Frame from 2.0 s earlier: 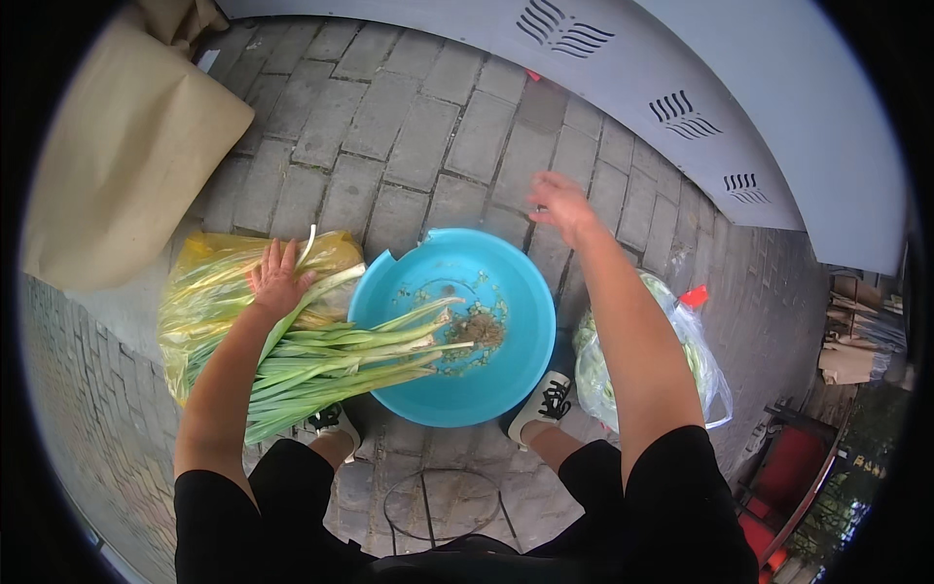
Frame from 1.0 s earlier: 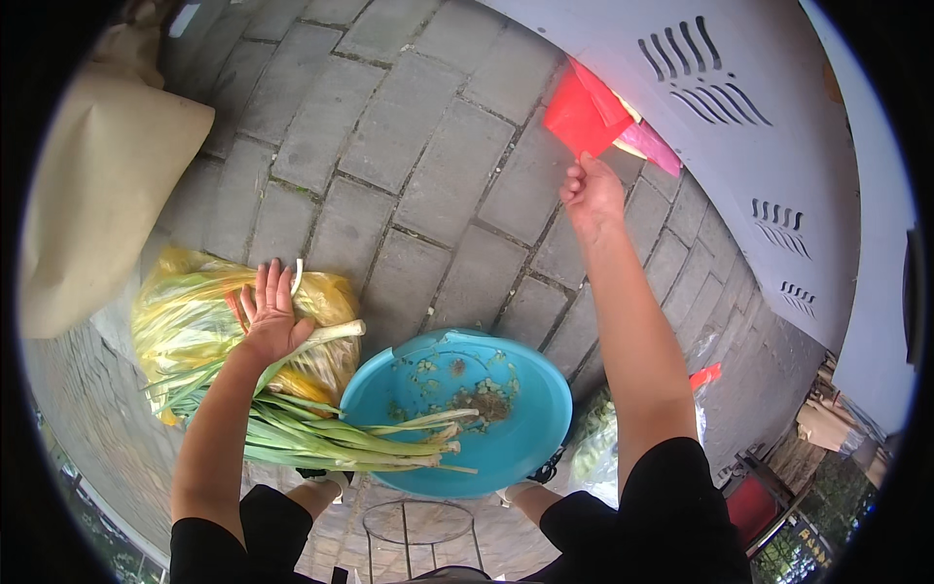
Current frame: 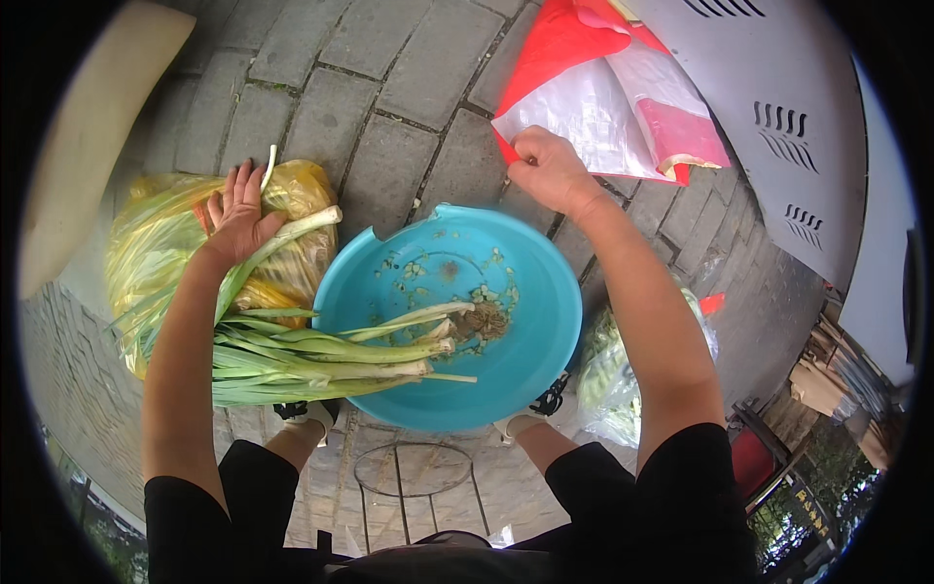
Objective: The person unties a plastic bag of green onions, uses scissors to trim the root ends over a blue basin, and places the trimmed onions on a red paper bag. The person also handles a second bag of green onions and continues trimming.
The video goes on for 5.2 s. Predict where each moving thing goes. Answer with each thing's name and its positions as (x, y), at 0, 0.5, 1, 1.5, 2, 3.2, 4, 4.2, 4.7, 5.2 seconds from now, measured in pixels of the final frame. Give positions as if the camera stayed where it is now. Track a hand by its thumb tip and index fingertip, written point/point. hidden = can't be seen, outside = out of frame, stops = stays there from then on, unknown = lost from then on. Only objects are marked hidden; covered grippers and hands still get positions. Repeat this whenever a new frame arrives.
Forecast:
red and cream rice sack: (606, 95) (535, 250) (471, 417) outside hidden (138, 352) (197, 335) (183, 342) (182, 291) (179, 276)
black scissors: hidden hidden (662, 369) (662, 369) (662, 369) (662, 369) (642, 327) (666, 358) (451, 321) (451, 321)
clear bag of green beans: (628, 372) (628, 372) (628, 372) (628, 372) (628, 372) (628, 372) (628, 372) (628, 372) (628, 372) (653, 377)
left hand: (278, 221)/(259, 169) (284, 220)/(258, 170) (352, 341)/(331, 289) outside unknown
right hand: (515, 166)/(522, 168) (413, 358)/(394, 379) (367, 513)/(326, 495) (623, 576)/(682, 548) unknown

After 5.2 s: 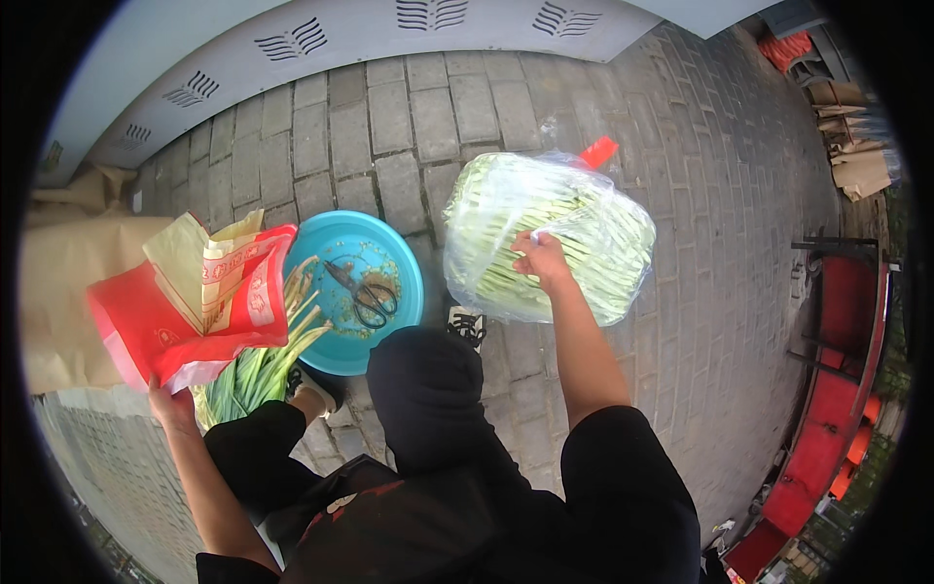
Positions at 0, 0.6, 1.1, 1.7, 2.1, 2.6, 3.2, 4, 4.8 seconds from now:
red and cream rice sack: (197, 299) (198, 299) (190, 279) (160, 323) (84, 510) hidden (662, 333) (588, 317) (594, 264)
clear bag of green beans: (547, 238) (551, 234) (499, 161) (413, 143) (428, 119) stops
left hand: (152, 370)/(158, 355) (157, 358)/(165, 346) (165, 341)/(169, 327) (145, 367)/(149, 352) unknown
right hand: (523, 234)/(525, 239) (615, 193)/(620, 208) outside/(553, 6) (412, 99)/(431, 82) (212, 334)/(201, 273) (517, 274)/(470, 221) (674, 362)/(673, 355) (615, 419)/(616, 415) (561, 268)/(568, 263)

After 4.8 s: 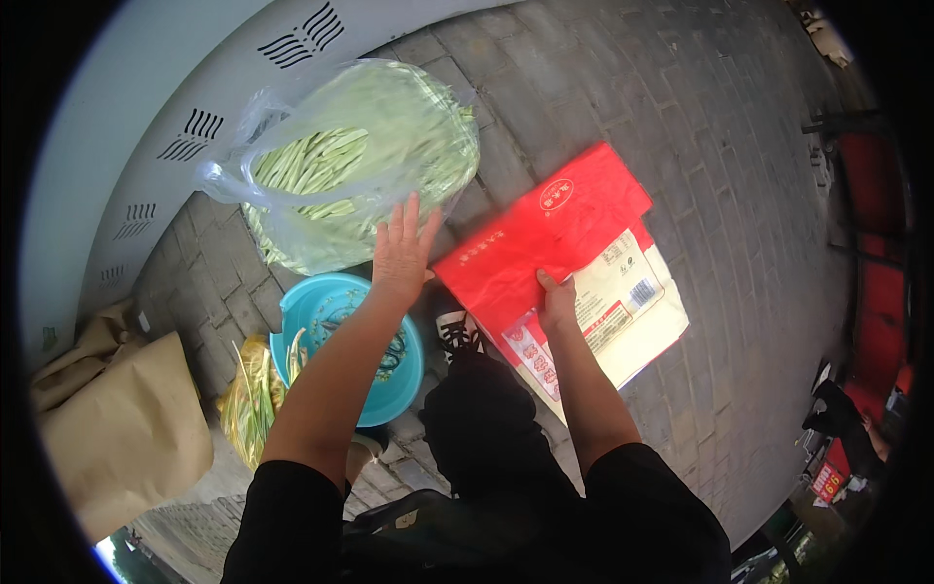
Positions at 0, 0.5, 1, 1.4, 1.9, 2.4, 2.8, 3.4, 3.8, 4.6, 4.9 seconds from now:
red and cream rice sack: (569, 270) (551, 228) (517, 235) (544, 257) (511, 275) stops
clear bag of green beans: (358, 164) (355, 155) (352, 146) (357, 201) (347, 201) stops
thin curved green onion: hidden hidden hidden hidden (246, 440) (259, 391) (247, 398) (280, 478) (249, 460) (229, 481) (234, 470)
thick green onion: hidden hidden hidden hidden (269, 414) (269, 414) (269, 414) (269, 414) (269, 414) (282, 407) (264, 452)
left hand: (422, 249)/(435, 209) (384, 203)/(379, 208) (359, 197)/(358, 211) (351, 360)/(353, 344) (280, 450)/(276, 440) (263, 395)/(262, 389) (246, 401)/(248, 396) (294, 474)/(300, 466) (251, 458)/(257, 453) (223, 477)/(226, 471) (238, 461)/(231, 451)
right hand: (543, 269)/(552, 256) (477, 213)/(507, 175) (419, 202)/(422, 192) (520, 343)/(516, 335) (313, 361)/(302, 348) (410, 430)/(405, 419) (350, 443)/(347, 433) (254, 445)/(250, 438) (276, 371)/(282, 381) (292, 352)/(287, 346) (272, 414)/(278, 405)

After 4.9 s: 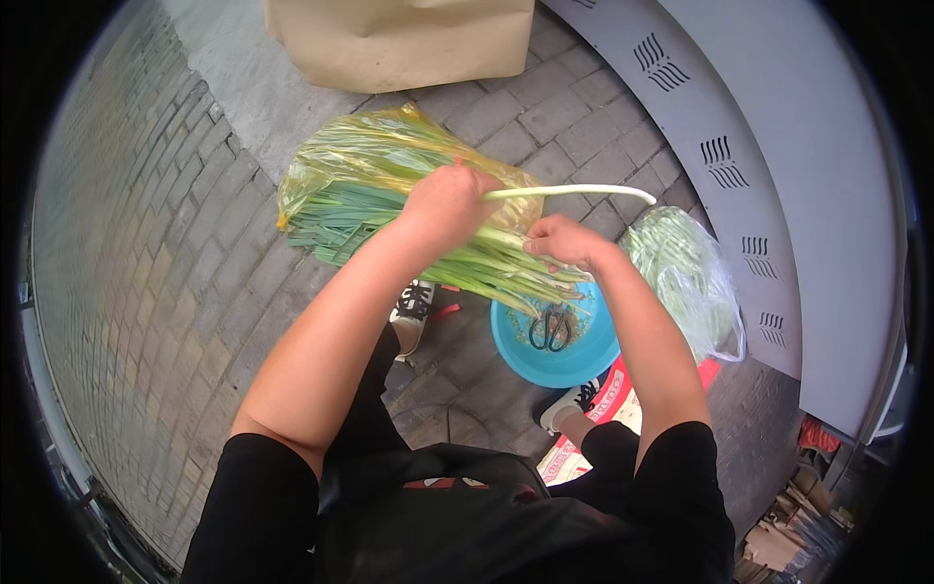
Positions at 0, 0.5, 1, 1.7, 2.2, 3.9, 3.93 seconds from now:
thin curved green onion: (474, 197) (618, 256) (616, 240) (595, 230) (644, 213) (640, 422) (640, 422)
thick green onion: (474, 237) (649, 310) (646, 290) (658, 277) (665, 239) (644, 426) (644, 426)
left hand: (499, 211)/(500, 192) (643, 303)/(642, 292) (658, 263)/(652, 267) (632, 202)/(639, 226) (665, 207)/(676, 227) (539, 193)/(533, 184) (539, 198)/(532, 187)
right hand: (528, 247)/(536, 253) (716, 319)/(689, 303) (676, 292)/(665, 276) (637, 290)/(657, 270) (634, 264)/(659, 237) (528, 274)/(525, 269) (526, 273)/(524, 267)

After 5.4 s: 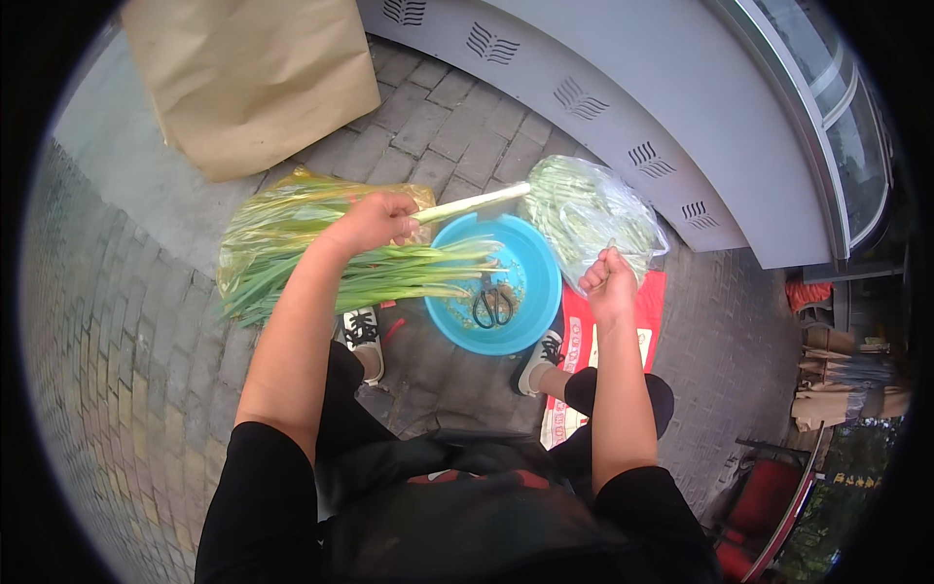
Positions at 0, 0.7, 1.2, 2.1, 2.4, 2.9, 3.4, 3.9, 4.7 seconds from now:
straight green onion: (401, 223) (452, 202) (410, 178) (490, 171) (609, 218) (654, 369) (626, 351) stops
long leafy green onion: hidden hidden hidden hidden hidden (388, 291) (370, 283) (381, 283) (482, 232)
wilted onion leaf: hidden (517, 230) (572, 265) (530, 270) (519, 272) stops
left hand: (416, 226)/(416, 222) (470, 190)/(469, 199) (422, 163)/(432, 165) (469, 127)/(478, 127) (473, 185)/(468, 173) (401, 300)/(402, 290) (381, 291)/(383, 287) (392, 286)/(392, 278) (475, 186)/(486, 188)
right hand: (615, 246)/(605, 257) (520, 174)/(515, 184) (595, 236)/(592, 232) (497, 213)/(509, 175) (617, 246)/(620, 222) (655, 389)/(666, 379) (630, 303)/(629, 292) (544, 340)/(542, 325) (569, 214)/(554, 205)

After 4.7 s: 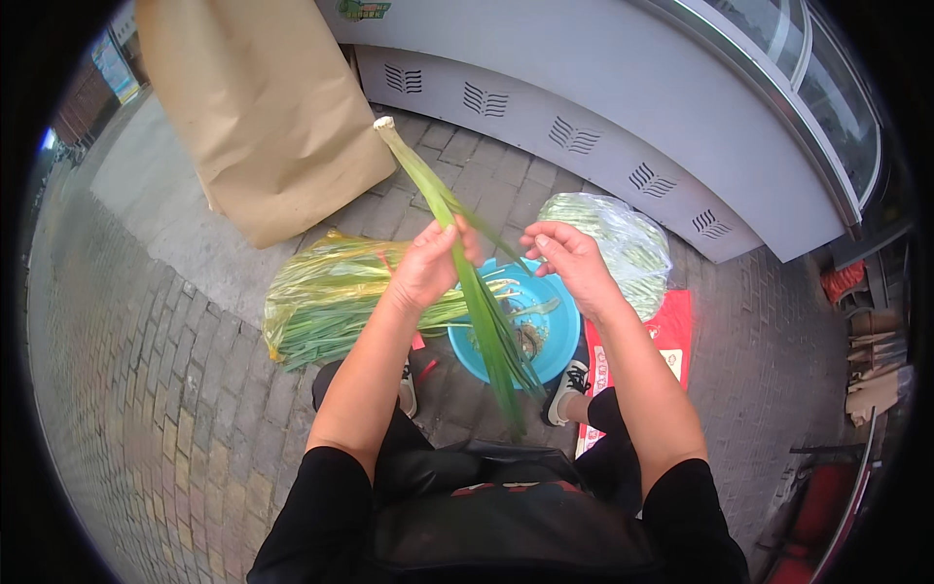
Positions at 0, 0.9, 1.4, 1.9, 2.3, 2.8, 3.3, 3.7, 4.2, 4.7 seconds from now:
long leafy green onion: (464, 263) (501, 280) (461, 248) (474, 230) (427, 221) (435, 230) (479, 254) (468, 265) (490, 282) (471, 254)
long onion leaf with pale sheath: hidden hidden hidden hidden (654, 184) (559, 288) (582, 278) (492, 235) (529, 297) (536, 295)
left hand: (454, 226)/(465, 227) (514, 251)/(530, 258) (426, 191)/(449, 188) (433, 182)/(450, 180) (434, 187)/(439, 181) (464, 212)/(471, 206) (509, 246)/(504, 256) (487, 223)/(491, 234) (519, 269)/(515, 278) (471, 197)/(489, 203)
right hand: (540, 238)/(529, 233) (522, 186)/(522, 186) (511, 238)/(485, 259) (506, 256)/(512, 245) (662, 213)/(651, 218) (573, 297)/(558, 298) (597, 245)/(586, 244) (504, 270)/(500, 257) (534, 252)/(527, 256) (474, 303)/(490, 267)

